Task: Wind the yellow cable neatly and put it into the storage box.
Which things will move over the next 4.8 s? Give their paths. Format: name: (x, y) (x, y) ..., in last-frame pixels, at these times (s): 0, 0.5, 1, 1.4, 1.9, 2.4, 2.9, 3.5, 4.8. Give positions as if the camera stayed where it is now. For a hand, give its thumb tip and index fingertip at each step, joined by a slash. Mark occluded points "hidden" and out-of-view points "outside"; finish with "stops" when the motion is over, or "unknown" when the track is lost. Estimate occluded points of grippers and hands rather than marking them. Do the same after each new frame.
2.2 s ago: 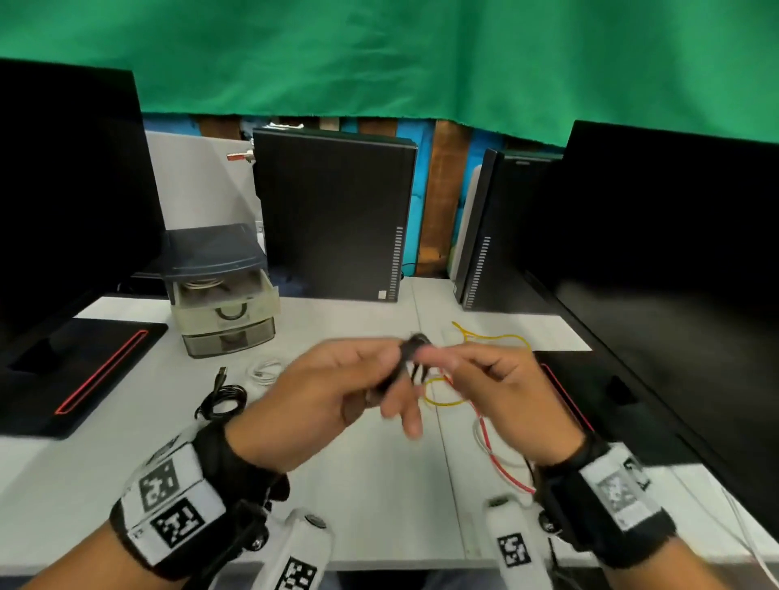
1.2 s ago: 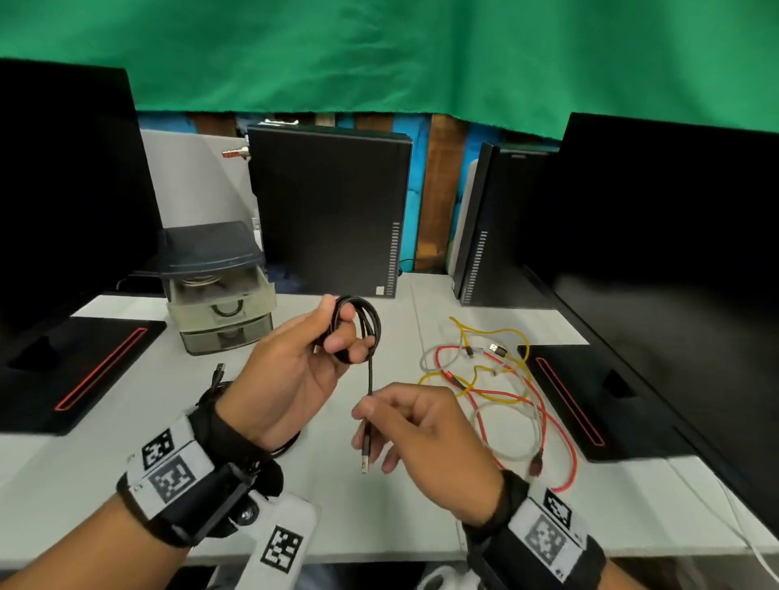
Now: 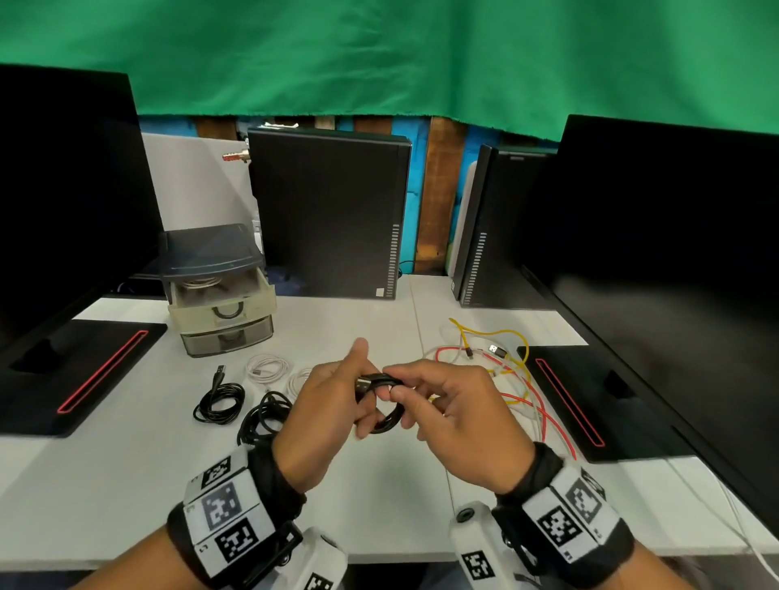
black USB cable: (381, 404) (434, 341) (399, 357) (399, 374) (380, 405) (386, 420) (377, 405) (352, 390) (381, 407)
left hand: (359, 336)/(387, 391) (371, 368)/(385, 359) (364, 354)/(379, 362) (374, 374)/(383, 341) (389, 379)/(393, 391) (398, 396)/(402, 414) (383, 375)/(406, 378) (368, 359)/(356, 316) (393, 368)/(396, 376)
right hand: (395, 388)/(376, 375) (459, 337)/(452, 328) (431, 350)/(420, 335) (417, 370)/(409, 371) (395, 391)/(390, 380) (393, 376)/(389, 369) (389, 389)/(393, 353) (377, 372)/(376, 367) (406, 375)/(399, 386)

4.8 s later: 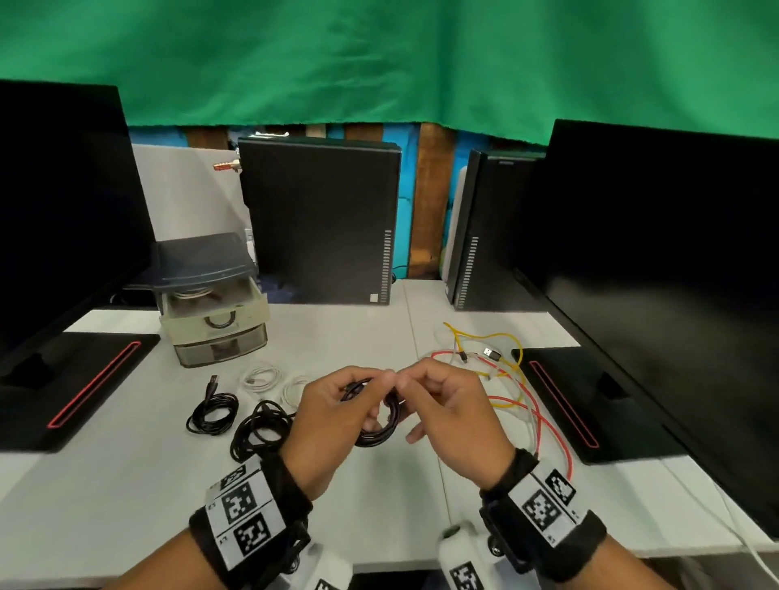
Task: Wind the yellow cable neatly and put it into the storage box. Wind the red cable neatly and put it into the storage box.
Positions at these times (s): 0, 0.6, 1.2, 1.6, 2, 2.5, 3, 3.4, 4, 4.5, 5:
black USB cable: (374, 414) (361, 404) (351, 419) (356, 423) (370, 422) (396, 396) (390, 387) (393, 399) (406, 374) (397, 384) (374, 410)
left hand: (385, 374)/(389, 382) (366, 359)/(374, 379) (367, 361)/(359, 402) (368, 357)/(362, 396) (377, 364)/(371, 393) (399, 402)/(395, 377) (375, 375)/(386, 355) (382, 388)/(388, 362) (382, 388)/(390, 372) (370, 365)/(397, 375) (366, 377)/(382, 394)
right hand: (399, 381)/(392, 393) (401, 379)/(402, 386) (401, 381)/(401, 387) (385, 400)/(375, 395) (395, 393)/(393, 401) (406, 381)/(400, 382) (408, 372)/(410, 376) (402, 377)/(390, 369) (422, 362)/(413, 352) (411, 373)/(402, 360) (393, 390)/(382, 376)

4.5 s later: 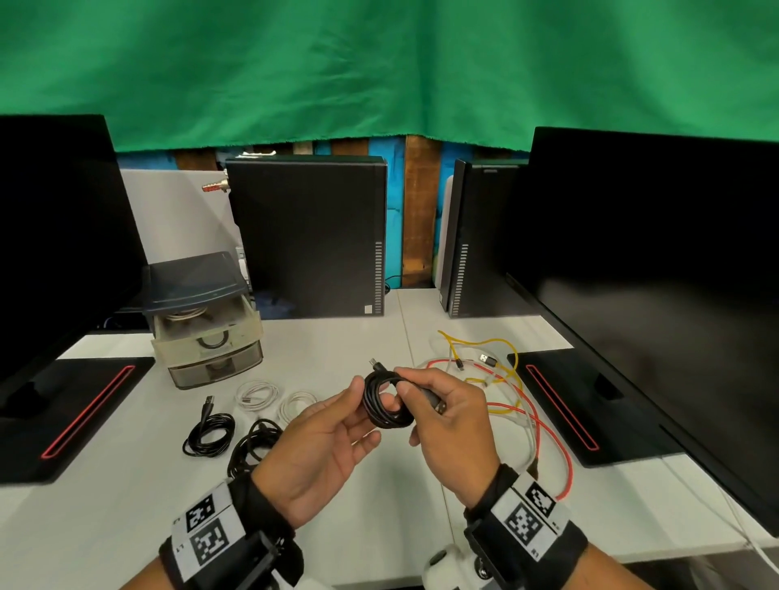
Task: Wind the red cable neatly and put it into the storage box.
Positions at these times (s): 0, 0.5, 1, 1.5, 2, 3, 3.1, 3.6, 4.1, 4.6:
black USB cable: (389, 398) (368, 425) (364, 433) (375, 432) (368, 449) (365, 424) (363, 423) (371, 431) (390, 418) (377, 419)
left hand: (362, 380)/(389, 388) (358, 392)/(375, 409) (358, 388)/(377, 397) (369, 392)/(384, 395) (378, 416)/(382, 415) (374, 397)/(367, 390) (374, 395)/(369, 387) (381, 404)/(381, 397) (382, 426)/(385, 390) (371, 409)/(365, 398)
right hand: (403, 385)/(393, 373) (386, 403)/(374, 390) (383, 405)/(374, 401) (387, 394)/(387, 398) (398, 414)/(385, 415) (377, 410)/(369, 400) (383, 404)/(369, 393) (381, 434)/(373, 400) (394, 426)/(382, 388) (368, 429)/(359, 385)

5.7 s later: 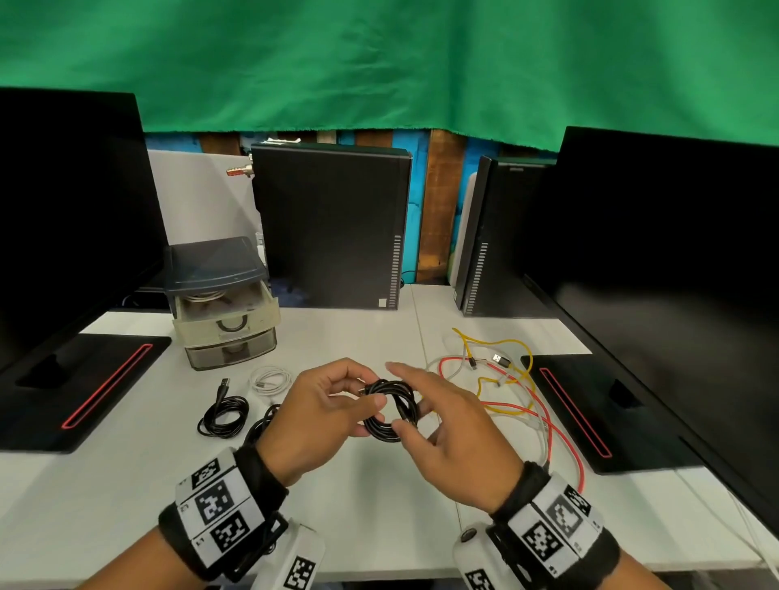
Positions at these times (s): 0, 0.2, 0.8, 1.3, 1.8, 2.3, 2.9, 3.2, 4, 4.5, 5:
black USB cable: (389, 410) (392, 417) (380, 411) (370, 414) (344, 414) (333, 437) (342, 437) stops
light grey cable: (506, 408) (506, 408) (506, 408) (506, 408) (506, 408) (506, 408) (550, 409) (595, 396) (547, 406) (489, 346) (507, 309)
red cable: (527, 410) (527, 410) (527, 410) (527, 410) (527, 410) (527, 410) (527, 410) (527, 410) (503, 439) (482, 435) (491, 423)
yellow cable: (498, 370) (498, 370) (498, 370) (498, 370) (498, 370) (498, 370) (498, 370) (498, 370) (498, 370) (473, 373) (472, 379)
left hand: (382, 399)/(379, 386) (383, 403)/(389, 389) (376, 395)/(385, 395) (369, 396)/(375, 407) (328, 388)/(323, 381) (314, 363)/(315, 359) (481, 416)/(478, 427) (549, 445)/(539, 451) (481, 447)/(471, 438) (437, 328)/(434, 336) (442, 275)/(441, 280)
right hand: (394, 422)/(383, 368) (396, 429)/(379, 384) (395, 425)/(408, 423) (386, 425)/(398, 424) (363, 409)/(363, 409) (344, 433)/(353, 428) (519, 351)/(517, 360) (564, 325)/(559, 336) (499, 385)/(501, 396) (482, 422)/(484, 423) (476, 380)/(477, 360)

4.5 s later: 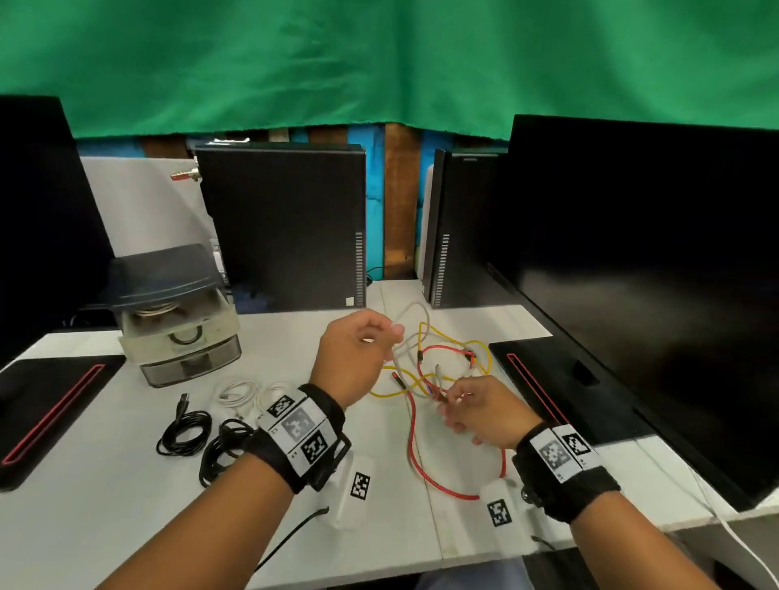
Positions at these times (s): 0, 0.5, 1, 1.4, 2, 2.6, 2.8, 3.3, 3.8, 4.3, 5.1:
light grey cable: (411, 341) (414, 302) (439, 350) (394, 366) (345, 389) (402, 373) (411, 290) (415, 196) (339, 386) (344, 379) (373, 415)
red cable: (444, 426) (445, 414) (452, 405) stops
yellow cable: (432, 365) (421, 373) (394, 420) stops
left hand: (396, 323)/(394, 332) (393, 270)/(394, 275) (417, 356)/(426, 373) (391, 372)/(391, 413) (293, 286)/(324, 288) (370, 376)/(364, 411) (304, 322)/(307, 356) (331, 367)/(325, 402) (334, 345)/(346, 377) (323, 337)/(355, 337) (370, 386)/(405, 403)
right hand: (450, 412)/(451, 414) (439, 372)/(439, 351) (426, 345)/(426, 375) (410, 353)/(421, 350) (358, 413)/(340, 418) (430, 358)/(441, 366) (483, 265)/(503, 284) (457, 167)/(465, 141) (367, 361)/(354, 361) (356, 419)/(340, 424) (401, 352)/(393, 357)

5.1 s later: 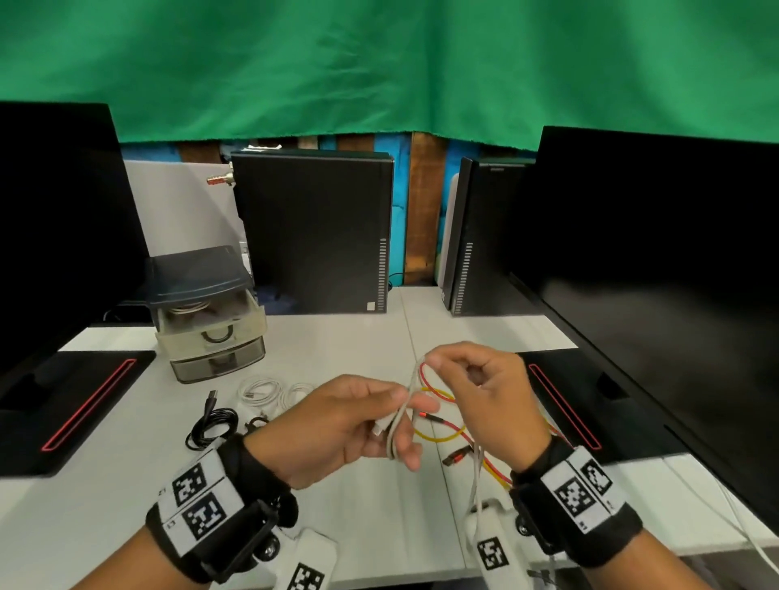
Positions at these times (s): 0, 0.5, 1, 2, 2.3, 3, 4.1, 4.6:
light grey cable: (400, 420) (356, 353) (404, 375) (366, 361) (375, 379) (368, 368) (361, 352) (345, 360)
left hand: (404, 390)/(437, 409) (333, 315)/(370, 317) (380, 390)/(364, 420) (349, 312)/(340, 360) (366, 357)/(353, 395) (350, 316)/(345, 361) (334, 312)/(342, 356) (352, 325)/(370, 368)
right hand: (433, 358)/(425, 363) (380, 417)/(360, 426) (456, 355)/(449, 351) (441, 355)/(430, 355) (477, 316)/(474, 352) (417, 364)/(405, 347) (455, 345)/(444, 345) (389, 412)/(384, 423)

